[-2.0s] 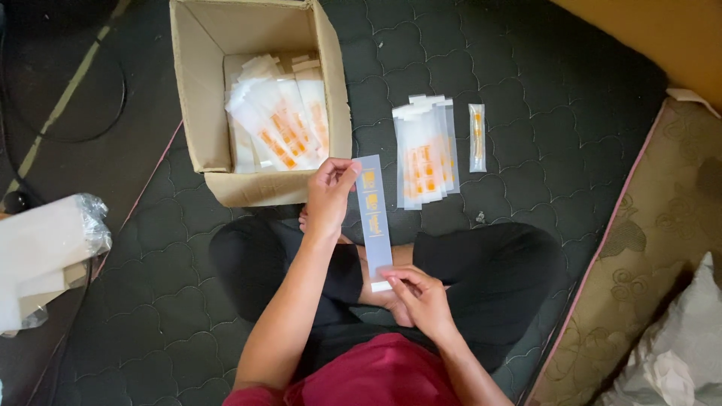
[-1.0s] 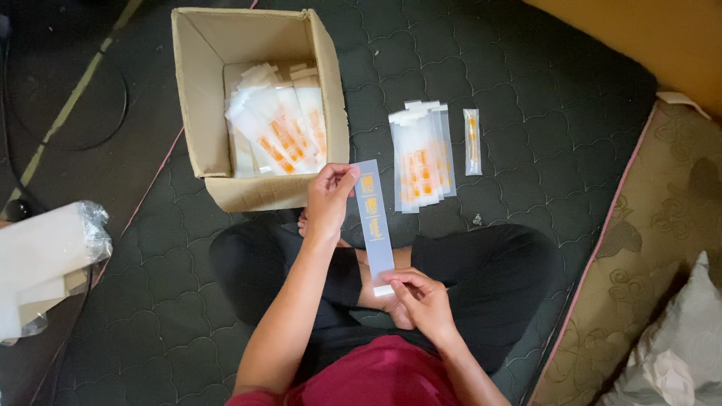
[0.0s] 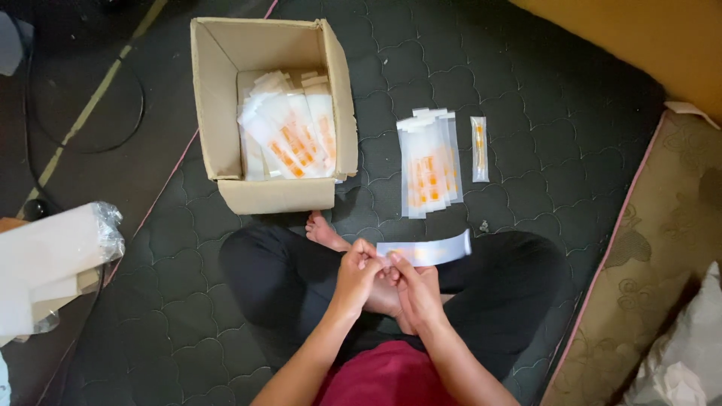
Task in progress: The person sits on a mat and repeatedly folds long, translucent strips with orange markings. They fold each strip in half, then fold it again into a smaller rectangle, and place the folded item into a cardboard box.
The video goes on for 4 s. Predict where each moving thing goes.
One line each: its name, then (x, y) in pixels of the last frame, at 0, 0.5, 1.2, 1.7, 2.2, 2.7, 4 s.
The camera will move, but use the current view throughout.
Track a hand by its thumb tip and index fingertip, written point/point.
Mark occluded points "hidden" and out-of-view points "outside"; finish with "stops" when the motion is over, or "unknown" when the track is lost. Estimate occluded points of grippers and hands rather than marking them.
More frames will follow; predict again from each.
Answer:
translucent plastic sleeve with orange print: (420, 253) (417, 237) (403, 232) (404, 232) (426, 250) (401, 249) (391, 240)
left hand: (385, 260)/(376, 259) (357, 242)/(351, 242) (343, 236)/(337, 236) (343, 235)/(337, 236) (375, 276)/(375, 269) (396, 229)/(389, 236) (386, 186)/(384, 192)
right hand: (391, 254)/(394, 254) (441, 237)/(446, 236) (450, 235)/(454, 231) (450, 234)/(454, 231) (462, 226)/(466, 221) (398, 243)/(400, 234) (388, 281)/(385, 278)

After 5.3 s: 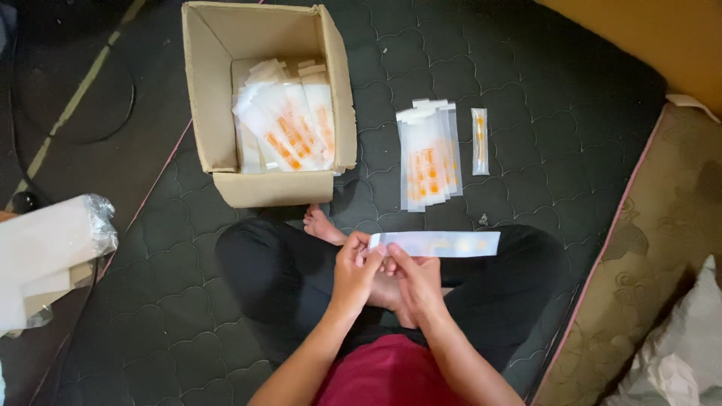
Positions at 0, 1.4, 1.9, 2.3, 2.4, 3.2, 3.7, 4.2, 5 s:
translucent plastic sleeve with orange print: (433, 244) (378, 221) (386, 219) (418, 255) (417, 260) (396, 239) (392, 231) (392, 229) (401, 261)
left hand: (380, 252)/(380, 247) (323, 226)/(320, 227) (332, 225)/(329, 220) (381, 280)/(389, 262) (392, 258)/(396, 244) (384, 182)/(383, 181) (382, 174)/(383, 170) (383, 174)/(383, 171) (386, 240)/(393, 233)
right hand: (390, 249)/(393, 247) (445, 223)/(448, 221) (452, 220)/(454, 218) (445, 218)/(450, 212) (426, 229)/(430, 216) (402, 262)/(418, 232) (399, 274)/(411, 245) (399, 273)/(405, 251) (411, 274)/(408, 271)

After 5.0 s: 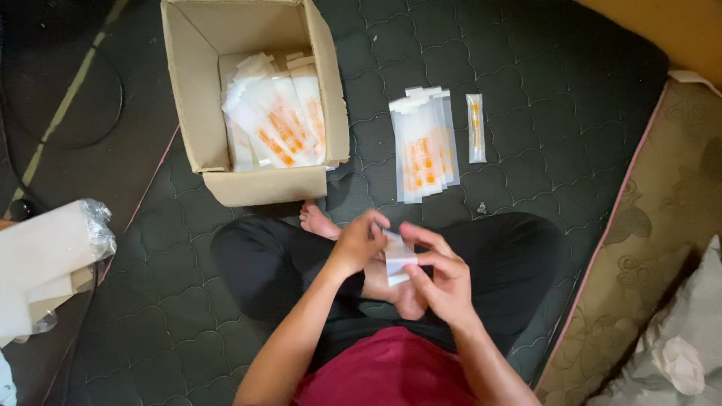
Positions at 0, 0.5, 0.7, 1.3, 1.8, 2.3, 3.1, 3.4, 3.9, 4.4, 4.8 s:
translucent plastic sleeve with orange print: (397, 255) (395, 235) (392, 227) (381, 209) (380, 210) (383, 203) (390, 226) (379, 220) (368, 217) stops
left hand: (382, 234)/(389, 226) (387, 226)/(385, 210) (383, 198)/(384, 195) (370, 165)/(369, 164) (368, 166)/(368, 164) (355, 170)/(357, 163) (354, 234)/(353, 233) (331, 229)/(324, 230) (320, 225)/(314, 226) stops
right hand: (406, 268)/(403, 266) (413, 233)/(394, 229) (401, 240)/(391, 232) (394, 276)/(385, 274) (393, 274)/(384, 272) (410, 264)/(416, 262) (372, 229)/(376, 230) (397, 217)/(401, 215) (427, 211)/(429, 208) stops

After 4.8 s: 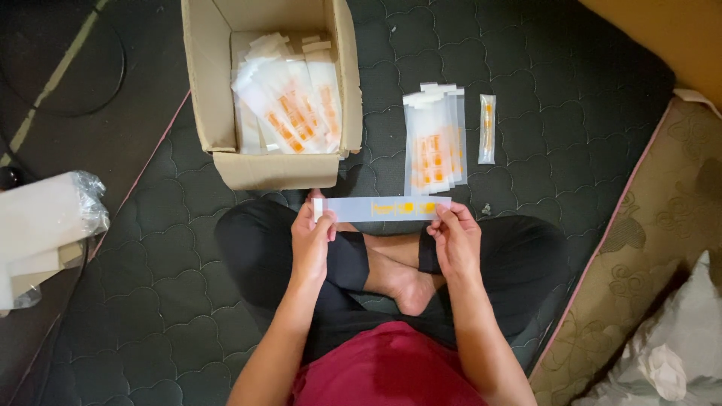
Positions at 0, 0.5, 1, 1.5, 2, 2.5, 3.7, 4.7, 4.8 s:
translucent plastic sleeve with orange print: (381, 209) (420, 219) (410, 232) (401, 234) (393, 227) (393, 227) (439, 230) (410, 212) (410, 212)
left hand: (334, 211)/(326, 215) (376, 252)/(370, 246) (405, 215)/(404, 207) (390, 172)/(392, 172) (387, 164)/(388, 163) (387, 164)/(388, 161) (389, 239)/(387, 237) (345, 219)/(339, 219) (345, 220)/(340, 219)
right hand: (440, 207)/(444, 206) (466, 194)/(470, 190) (407, 218)/(415, 202) (401, 239)/(407, 224) (393, 268)/(397, 254) (393, 268)/(397, 254) (392, 233)/(393, 236) (453, 214)/(456, 212) (453, 213)/(456, 211)

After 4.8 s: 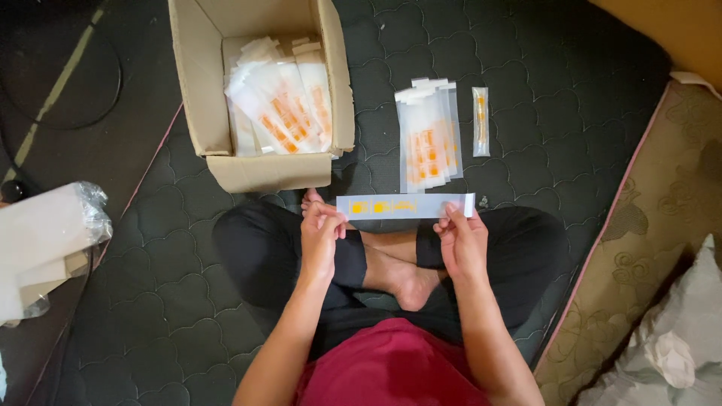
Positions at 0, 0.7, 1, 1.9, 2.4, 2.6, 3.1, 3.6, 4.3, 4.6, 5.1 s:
translucent plastic sleeve with orange print: (405, 206) (408, 204) (421, 207) (395, 213) (388, 203) (390, 203) (388, 202) (389, 214) (405, 220) (401, 221) (391, 217)
left hand: (341, 217)/(336, 216) (344, 216)/(341, 209) (357, 229)/(351, 227) (386, 182)/(386, 183) (376, 157)/(378, 159) (378, 157)/(380, 159) (378, 155)/(379, 155) (378, 166)/(377, 168) (404, 205)/(404, 199) (393, 179)/(394, 181) (385, 162)/(385, 164)
right hand: (448, 206)/(451, 204) (451, 204)/(454, 203) (460, 197)/(462, 192) (398, 221)/(402, 213) (395, 254)/(399, 245) (395, 255)/(398, 247) (395, 260)/(397, 250) (398, 273)/(399, 269) (409, 222)/(411, 211) (405, 234)/(421, 221) (393, 270)/(409, 242)

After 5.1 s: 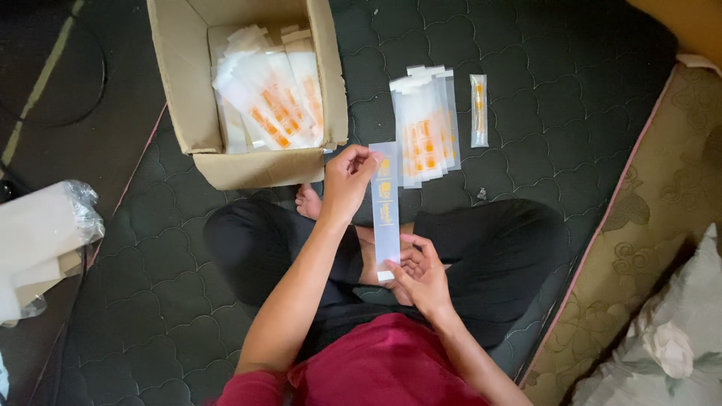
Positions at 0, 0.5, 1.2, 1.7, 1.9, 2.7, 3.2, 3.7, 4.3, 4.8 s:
translucent plastic sleeve with orange print: (386, 212) (385, 211) (404, 208) (416, 227) (412, 222) (392, 210) (395, 208) (427, 212) (383, 225) (381, 217)
left hand: (378, 157)/(378, 159) (378, 157)/(378, 159) (344, 197)/(342, 193) (373, 233)/(368, 233) (356, 227)/(350, 228) (333, 214)/(325, 217) (338, 217)/(332, 194) (383, 253)/(388, 222) (375, 178)/(370, 184) (376, 162)/(372, 169)
right hand: (389, 265)/(404, 237) (387, 265)/(402, 233) (458, 218)/(455, 216) (388, 227)/(395, 218) (401, 221)/(408, 213) (436, 207)/(441, 201) (441, 205)/(445, 201) (430, 196)/(432, 190) (383, 238)/(382, 232) (385, 272)/(383, 266)

